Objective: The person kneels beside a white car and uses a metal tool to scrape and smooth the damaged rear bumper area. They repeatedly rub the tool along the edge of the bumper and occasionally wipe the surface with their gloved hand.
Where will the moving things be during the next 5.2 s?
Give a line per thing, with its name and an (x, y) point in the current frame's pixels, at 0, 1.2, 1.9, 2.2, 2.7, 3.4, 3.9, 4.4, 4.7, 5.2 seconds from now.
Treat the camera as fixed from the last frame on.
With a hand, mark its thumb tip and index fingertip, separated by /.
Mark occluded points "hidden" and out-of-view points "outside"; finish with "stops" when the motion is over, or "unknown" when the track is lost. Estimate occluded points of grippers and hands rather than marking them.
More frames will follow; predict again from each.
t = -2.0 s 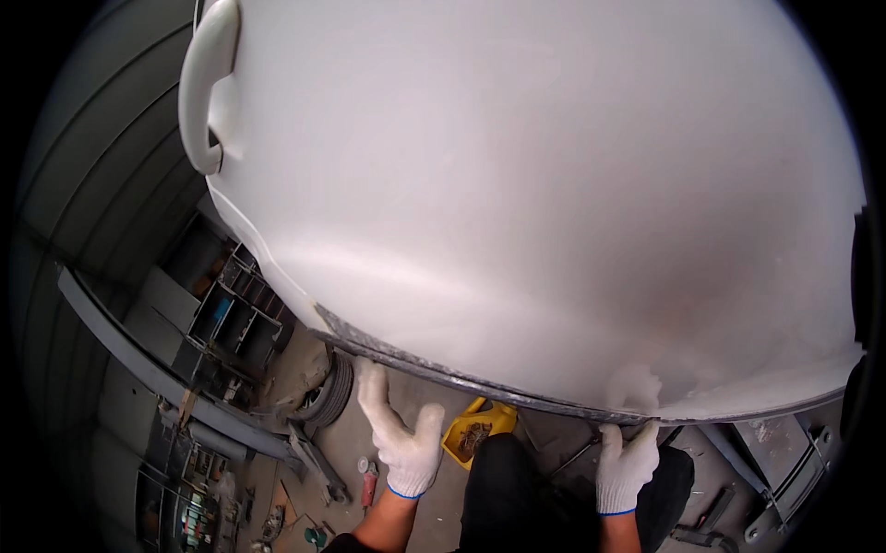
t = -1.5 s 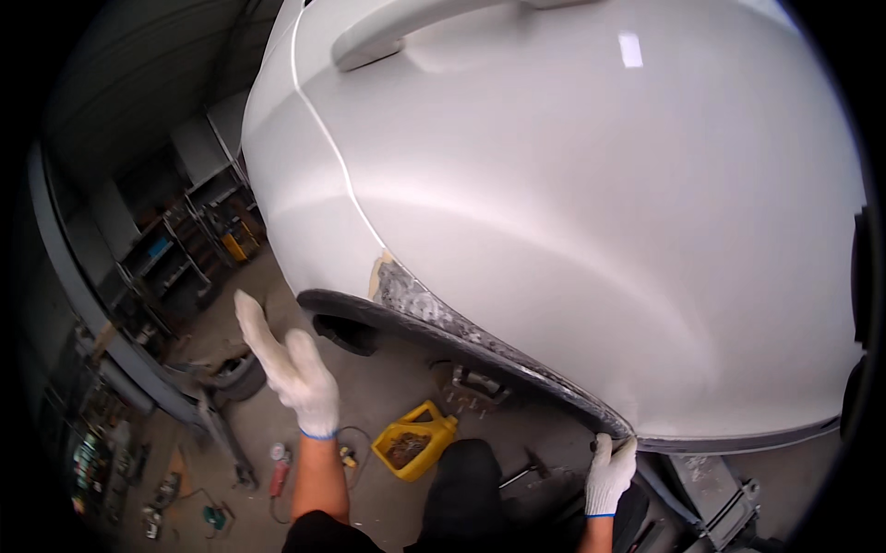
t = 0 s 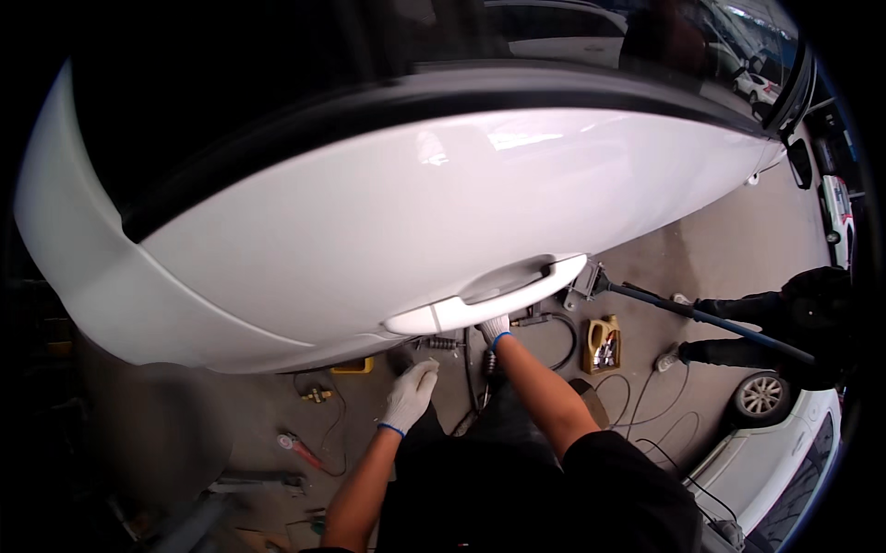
black curved wheel arch trim: hidden (395, 335) (364, 340) (364, 340) (398, 336) stops
left hand: (428, 374)/(430, 366) (361, 457)/(359, 452) (368, 458)/(371, 454) (309, 366)/(325, 354) (277, 351)/(297, 331) (270, 346)/(283, 333) (266, 355)/(280, 344) (362, 357)/(374, 354) (401, 341)/(413, 340) (404, 338)/(416, 338)
right hand: (473, 304)/(473, 297) (474, 306)/(468, 303) (469, 323)/(465, 333) (483, 312)/(469, 321) (498, 322)/(489, 325) (488, 296)/(472, 290) (492, 287)/(480, 281) stops

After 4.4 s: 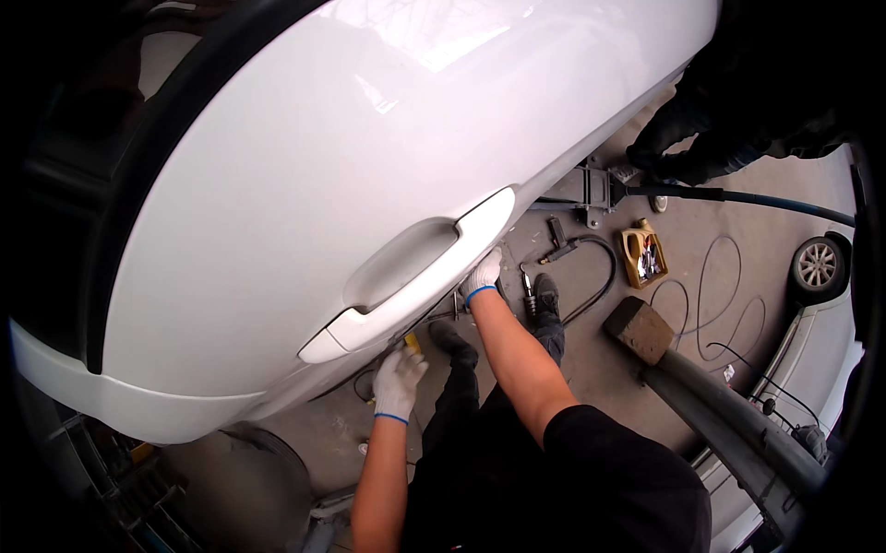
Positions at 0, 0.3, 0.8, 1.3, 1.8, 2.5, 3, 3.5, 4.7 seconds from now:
black curved wheel arch trim: (416, 319) (416, 319) (414, 318) (407, 324) (418, 317) (404, 334) (396, 336) (384, 337) (423, 352)
left hand: (384, 357)/(395, 349) (413, 329)/(424, 323) (416, 324)/(427, 320) (398, 336)/(407, 329) (300, 383)/(312, 363) (300, 390)/(308, 360) (310, 393)/(319, 359) (314, 387)/(320, 353) (388, 372)/(384, 361)
right hand: (496, 243)/(473, 233) (494, 243)/(472, 237) (493, 242)/(475, 236) (490, 240)/(473, 234) (493, 245)/(473, 240) (466, 273)/(453, 259) (459, 281)/(441, 272) (422, 304)/(406, 296) (428, 359)/(417, 354)

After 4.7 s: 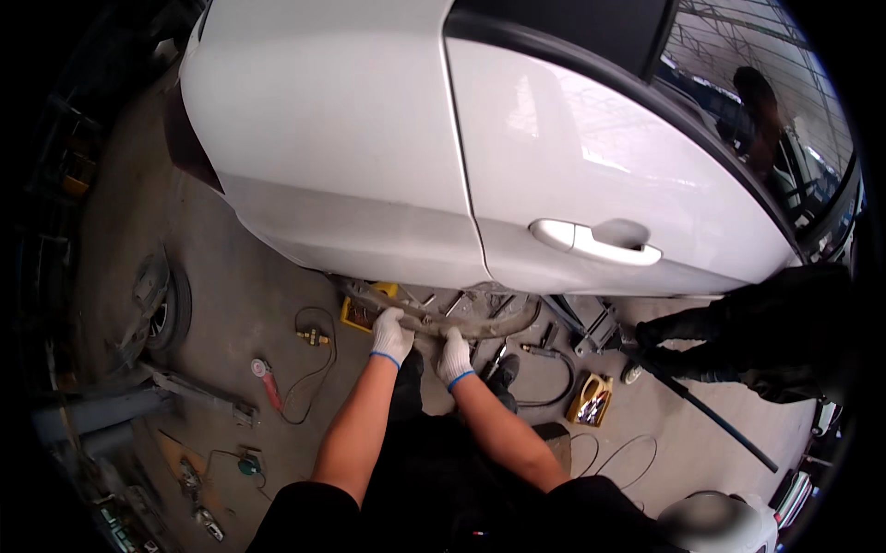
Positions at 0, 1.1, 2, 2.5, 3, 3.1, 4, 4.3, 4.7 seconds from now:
black curved wheel arch trim: (432, 328) (336, 367) (320, 388) (278, 414) (296, 410) (306, 413) (338, 392) (345, 386) (335, 402)
left hand: (399, 317)/(402, 307) (279, 362)/(288, 358) (278, 360)/(283, 363) (256, 379)/(253, 372) (264, 379)/(266, 378) (268, 377)/(268, 376) (302, 358)/(292, 361) (310, 348)/(296, 346) (306, 371)/(297, 371)
right hand: (442, 333)/(432, 324) (467, 349)/(475, 338) (484, 306)/(497, 297) (460, 294)/(475, 289) (461, 300)/(460, 304) (423, 325)/(424, 325) (575, 394)/(576, 395) (495, 355)/(503, 343) (495, 318)/(504, 296)

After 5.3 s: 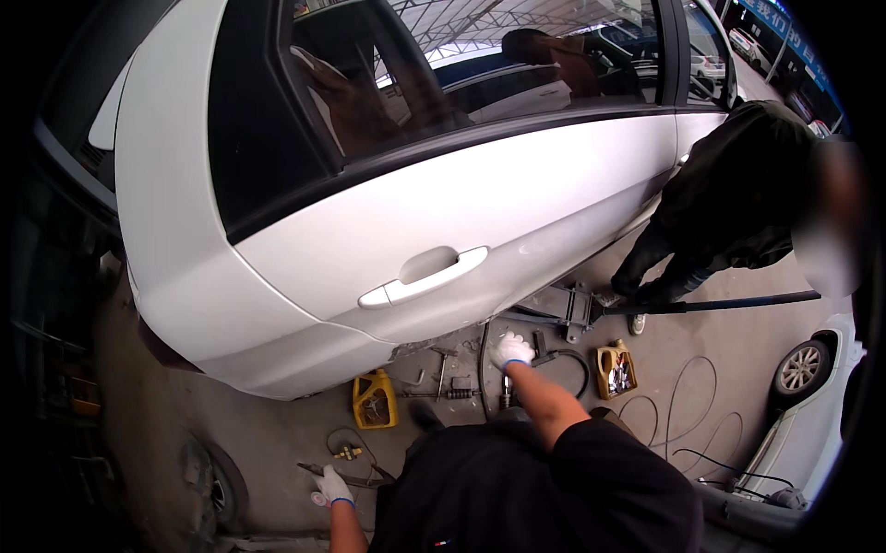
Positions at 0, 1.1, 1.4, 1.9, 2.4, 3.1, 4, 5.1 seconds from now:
black curved wheel arch trim: (360, 482) hidden hidden (344, 509) (338, 498) (381, 449) (408, 434) (384, 467)
left hand: (326, 469)/(318, 472) (323, 485)/(314, 490) (314, 482)/(314, 483) (322, 494)/(316, 492) (314, 476)/(309, 472) (286, 467)/(306, 468) (311, 449)/(330, 450) (315, 533)/(328, 525)
right hand: (484, 353)/(489, 344) (496, 401)/(505, 394) (446, 422)/(457, 414) (462, 433)/(473, 429) (477, 429)/(485, 427) (448, 409)/(450, 415) (486, 386)/(474, 403) (414, 406)/(415, 421)

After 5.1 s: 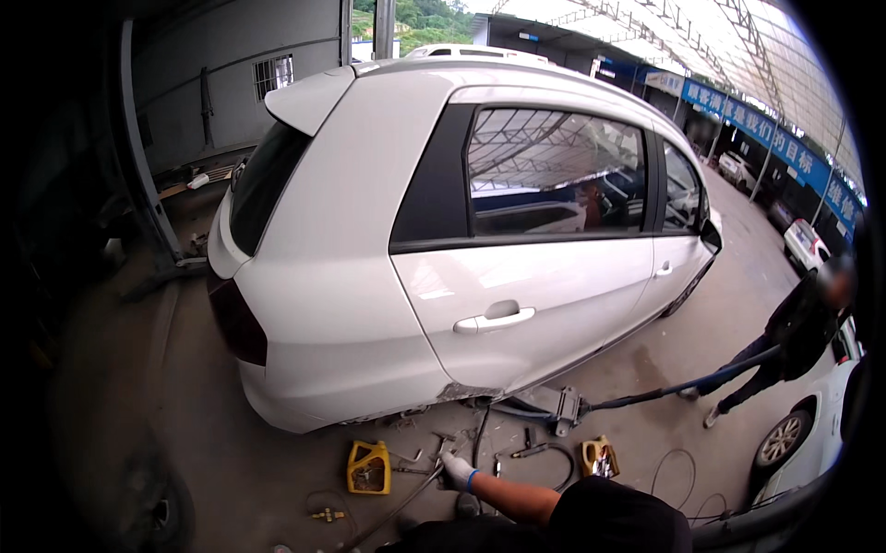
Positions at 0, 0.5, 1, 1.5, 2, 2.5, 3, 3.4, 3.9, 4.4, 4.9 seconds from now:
black curved wheel arch trim: (401, 506) (438, 490) (463, 486) (409, 507) (380, 518) (355, 526) outside outside (368, 533) (352, 536) outside
left hand: outside (337, 485)/(350, 487) (345, 476)/(356, 473) (338, 502)/(343, 496) outside (316, 529)/(308, 522) outside outside (320, 539)/(309, 540) outside outside
right hand: (437, 454)/(436, 467) (498, 440)/(486, 444) (523, 435)/(512, 436) (500, 467)/(495, 472) (517, 499)/(519, 504) (500, 494)/(505, 497) (502, 502)/(507, 506) (498, 497)/(503, 501) (491, 493)/(495, 495) (516, 501)/(516, 504) (486, 451)/(485, 452)

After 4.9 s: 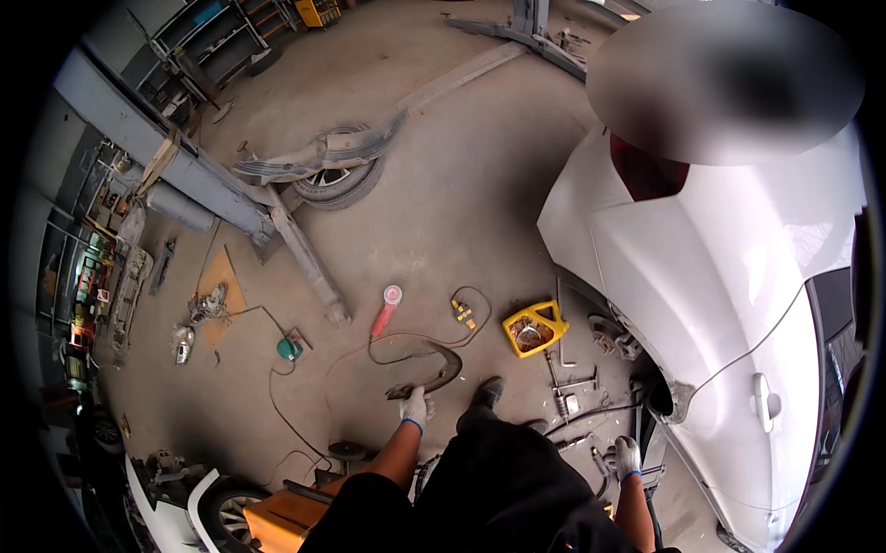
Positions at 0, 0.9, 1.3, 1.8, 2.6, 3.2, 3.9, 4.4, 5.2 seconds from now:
black curved wheel arch trim: (450, 371) (359, 256) (359, 256) (359, 256) hidden hidden hidden hidden hidden
metal dolly block: (570, 404) (570, 404) (570, 404) (570, 404) (571, 403) (577, 383) (584, 360) (606, 371) (660, 385)
body hammer: (577, 383) (577, 383) (577, 383) (577, 383) (577, 383) (577, 383) (576, 381) (587, 391) (610, 422)
left hand: (417, 386)/(426, 396) (620, 484)/(624, 474) (393, 340)/(391, 344) (523, 378)/(518, 373) (573, 387)/(572, 388) (572, 374)/(571, 373) (595, 361)/(595, 358) (616, 370)/(617, 373) (663, 387)/(679, 386)
right hand: (618, 441)/(614, 440) (576, 447)/(573, 447) (564, 487)/(562, 487) (543, 490)/(539, 490) (570, 403)/(570, 403) (567, 393)/(568, 393) (581, 374)/(575, 381) (580, 385)/(574, 384) (602, 417)/(596, 415)

